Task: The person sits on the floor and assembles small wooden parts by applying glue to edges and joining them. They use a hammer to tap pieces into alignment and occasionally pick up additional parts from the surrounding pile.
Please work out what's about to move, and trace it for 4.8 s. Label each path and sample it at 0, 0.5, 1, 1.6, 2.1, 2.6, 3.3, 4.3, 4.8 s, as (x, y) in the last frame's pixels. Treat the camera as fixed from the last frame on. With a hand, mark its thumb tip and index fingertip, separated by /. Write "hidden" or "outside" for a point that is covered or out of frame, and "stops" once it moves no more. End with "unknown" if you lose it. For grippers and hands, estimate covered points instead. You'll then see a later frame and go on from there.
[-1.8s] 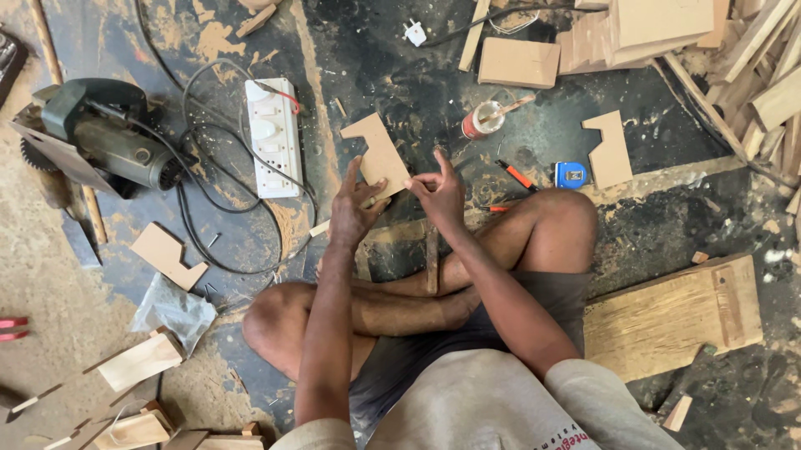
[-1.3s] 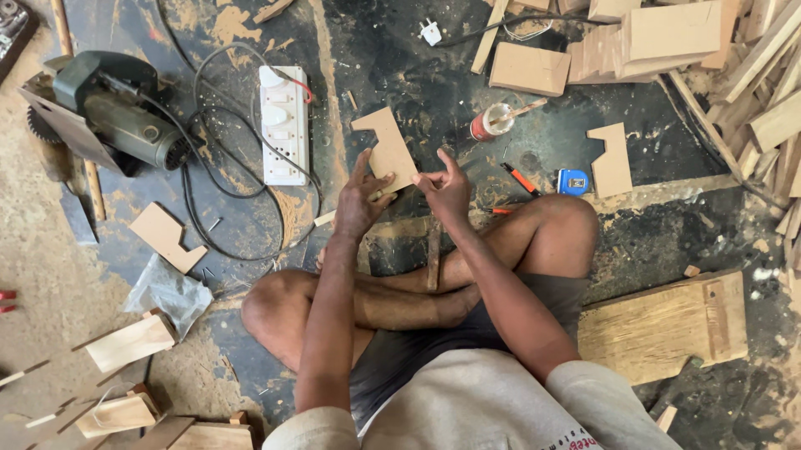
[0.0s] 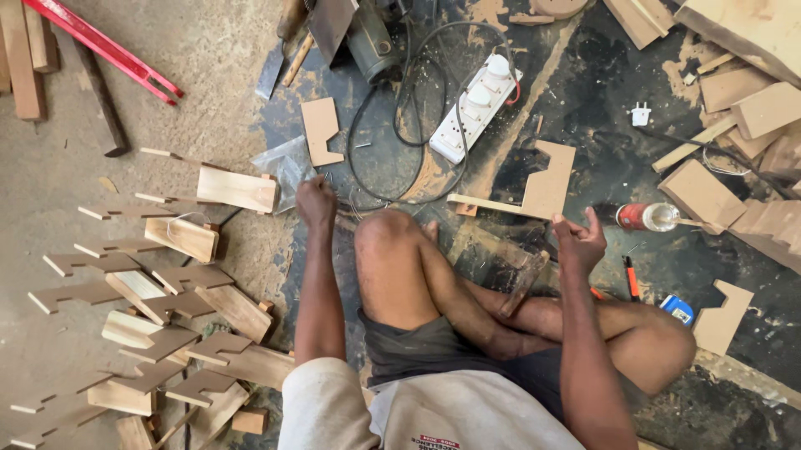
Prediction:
wooden assembly with notched panel: (547, 185) (541, 191) (528, 193) (527, 189) (522, 189) (522, 189) (523, 189) (535, 189) (534, 188)
hammer with wooden handle: (526, 283) (526, 283) (526, 283) (526, 283) (526, 283) (526, 283) (526, 283) (532, 284) (562, 273)
left hand: (326, 172)/(322, 165) (334, 176)/(326, 178) (374, 167)/(383, 154) (512, 218)/(522, 214) (505, 218)/(509, 205) (508, 218)/(509, 208) (517, 222)/(522, 221) (520, 223)/(524, 222) (518, 221)/(526, 208)
right hand: (556, 215)/(588, 204) (556, 218)/(587, 206) (541, 222)/(575, 213) (528, 226)/(560, 215) (523, 227)/(557, 217) (523, 227)/(557, 217) (523, 226)/(556, 217) (499, 285)/(553, 264) (531, 292)/(544, 282)

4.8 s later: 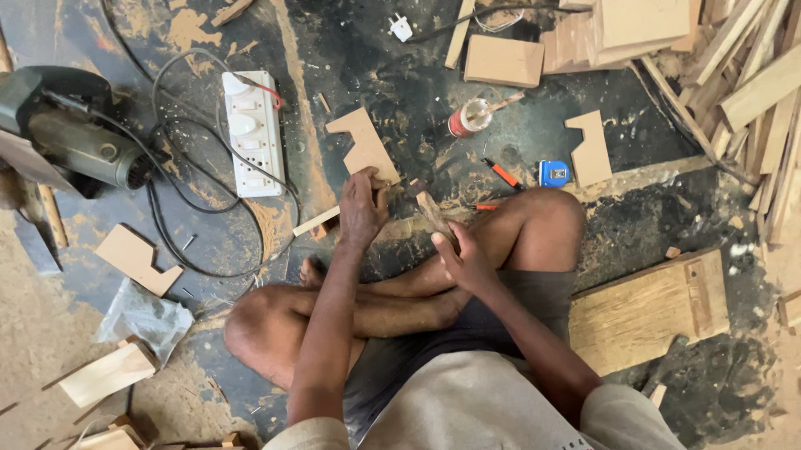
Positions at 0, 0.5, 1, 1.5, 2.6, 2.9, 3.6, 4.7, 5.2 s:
hammer with wooden handle: (434, 216) (426, 201) (421, 203) (419, 197) (435, 202) (433, 198) (410, 149) (413, 160) (414, 155)
left hand: (380, 187)/(375, 173) (383, 188)/(378, 174) (383, 184)/(378, 169) (385, 182)/(378, 168) (383, 186)/(376, 169) (384, 187)/(377, 171) (380, 194)/(375, 168) (379, 201)/(372, 175) (377, 205)/(374, 177)
right hand: (434, 239)/(442, 218) (437, 227)/(445, 191) (434, 223)/(439, 189) (435, 221)/(434, 185) (451, 222)/(458, 194) (447, 216)/(450, 184) (398, 178)/(422, 134) (397, 184)/(412, 155) (393, 183)/(411, 155)

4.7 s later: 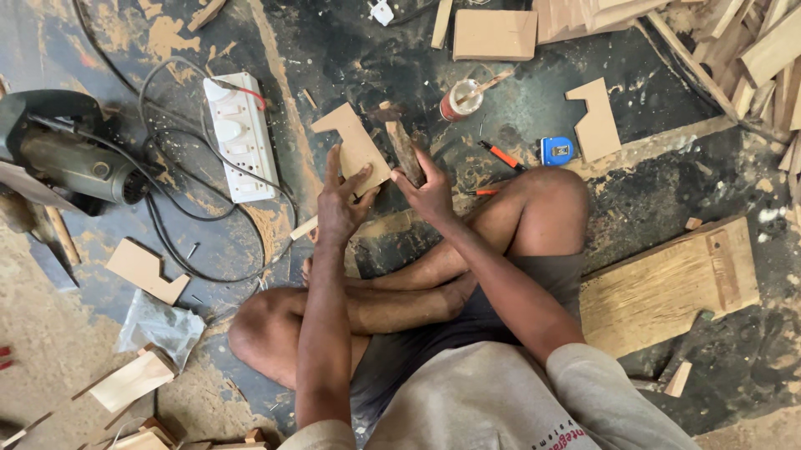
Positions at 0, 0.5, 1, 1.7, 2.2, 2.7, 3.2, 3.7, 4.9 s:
wooden assembly with notched panel: (358, 153) (360, 153) (362, 150) (368, 146) (370, 142) (378, 129) (377, 134) (369, 145) (359, 153)
hammer with wooden handle: (404, 149) (406, 143) (407, 140) (409, 134) (412, 122) (421, 111) (419, 112) (411, 128) (402, 139)
left hand: (378, 192)/(368, 167) (377, 197)/(371, 168) (378, 195)/(372, 167) (381, 196)/(374, 158) (304, 223)/(275, 199) (218, 311)/(210, 307) (211, 270)/(206, 277) (326, 197)/(323, 191) (354, 191)/(344, 182)
right hand: (394, 173)/(407, 142) (391, 173)/(407, 142) (393, 170)/(406, 146) (395, 165)/(411, 137) (401, 157)/(411, 140) (407, 143)/(414, 128) (407, 146)/(416, 134) (396, 161)/(407, 143) (389, 173)/(399, 157)

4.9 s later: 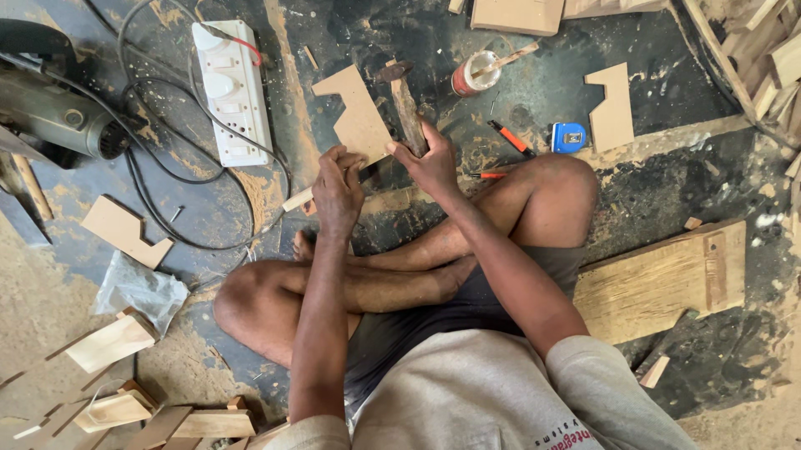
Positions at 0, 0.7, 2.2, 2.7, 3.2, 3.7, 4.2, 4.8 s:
hammer with wooden handle: (407, 110) (406, 109) (404, 167) (410, 161) (403, 164) (414, 166) (419, 98) (412, 103)
left hand: (352, 161)/(342, 151) (356, 163)/(362, 158) (369, 160)/(363, 148) (369, 159)/(363, 147) (367, 158)/(362, 146) (369, 157)/(363, 148) (368, 157)/(362, 149) (373, 169)/(366, 125)
right hand: (391, 145)/(402, 129) (390, 143)/(403, 121) (424, 197)/(412, 161) (427, 189)/(418, 155) (424, 194)/(413, 159) (426, 191)/(419, 154) (398, 132)/(433, 77) (396, 138)/(423, 81)

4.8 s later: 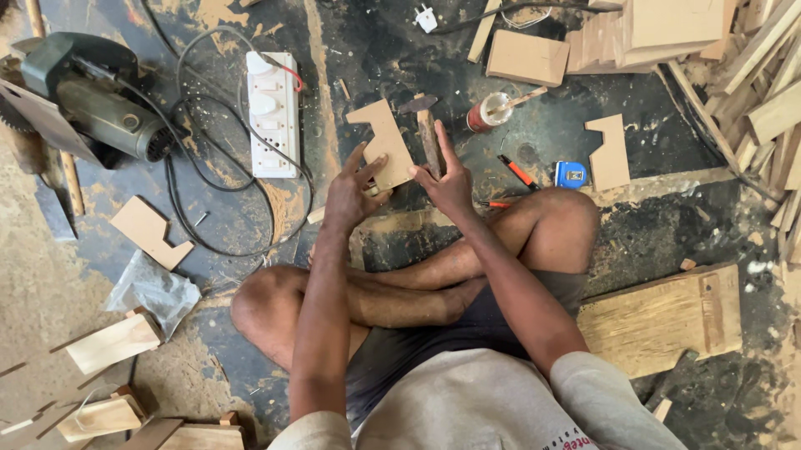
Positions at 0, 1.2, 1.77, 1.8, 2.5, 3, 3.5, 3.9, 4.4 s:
hammer with wooden handle: (429, 139) (422, 151) (434, 151) (435, 153) (427, 182) (431, 187) (417, 187) (417, 188) (438, 186)
right hand: (412, 169)/(441, 121) (409, 180)/(432, 132) (426, 179)/(444, 135) (430, 179)/(446, 136) (439, 215)/(438, 177) (433, 215)/(433, 181) (434, 218)/(430, 179) (433, 219)/(429, 181) (440, 216)/(444, 184)

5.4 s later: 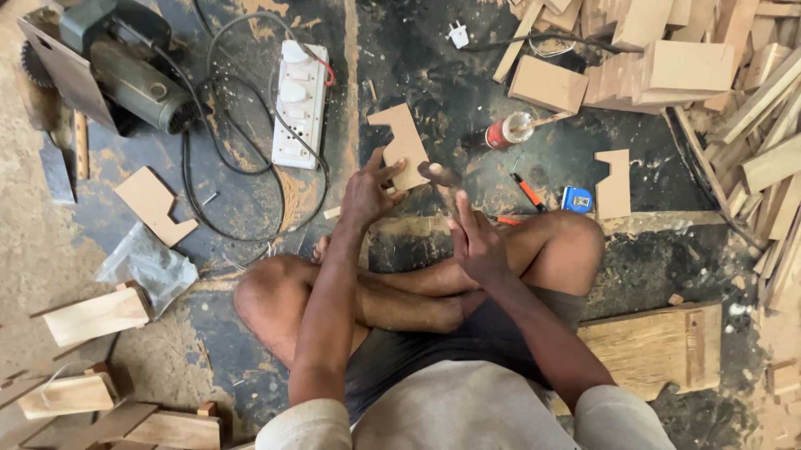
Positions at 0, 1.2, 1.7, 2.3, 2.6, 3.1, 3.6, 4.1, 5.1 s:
wooden assembly with notched panel: (405, 150) (405, 148) (406, 149) (411, 173) (421, 214) (422, 245) (423, 253) (386, 150) (387, 156)
hammer with wooden handle: (448, 196) (432, 193) (425, 196) (480, 184) (491, 169) (503, 189) (509, 201) (457, 194) (449, 188)
left hand: (404, 194)/(403, 162) (404, 193)/(401, 163) (405, 193)/(404, 161) (405, 198)/(399, 157) (417, 220)/(406, 176) (416, 244)/(407, 198) (422, 256)/(402, 210) (391, 197)/(379, 152) (390, 198)/(365, 148)
right hand: (451, 222)/(457, 190) (439, 224)/(437, 191) (439, 223)/(436, 190) (455, 210)/(494, 171) (463, 202)/(500, 161) (472, 230)/(513, 175) (476, 240)/(518, 188) (443, 214)/(477, 174) (446, 208)/(458, 190)

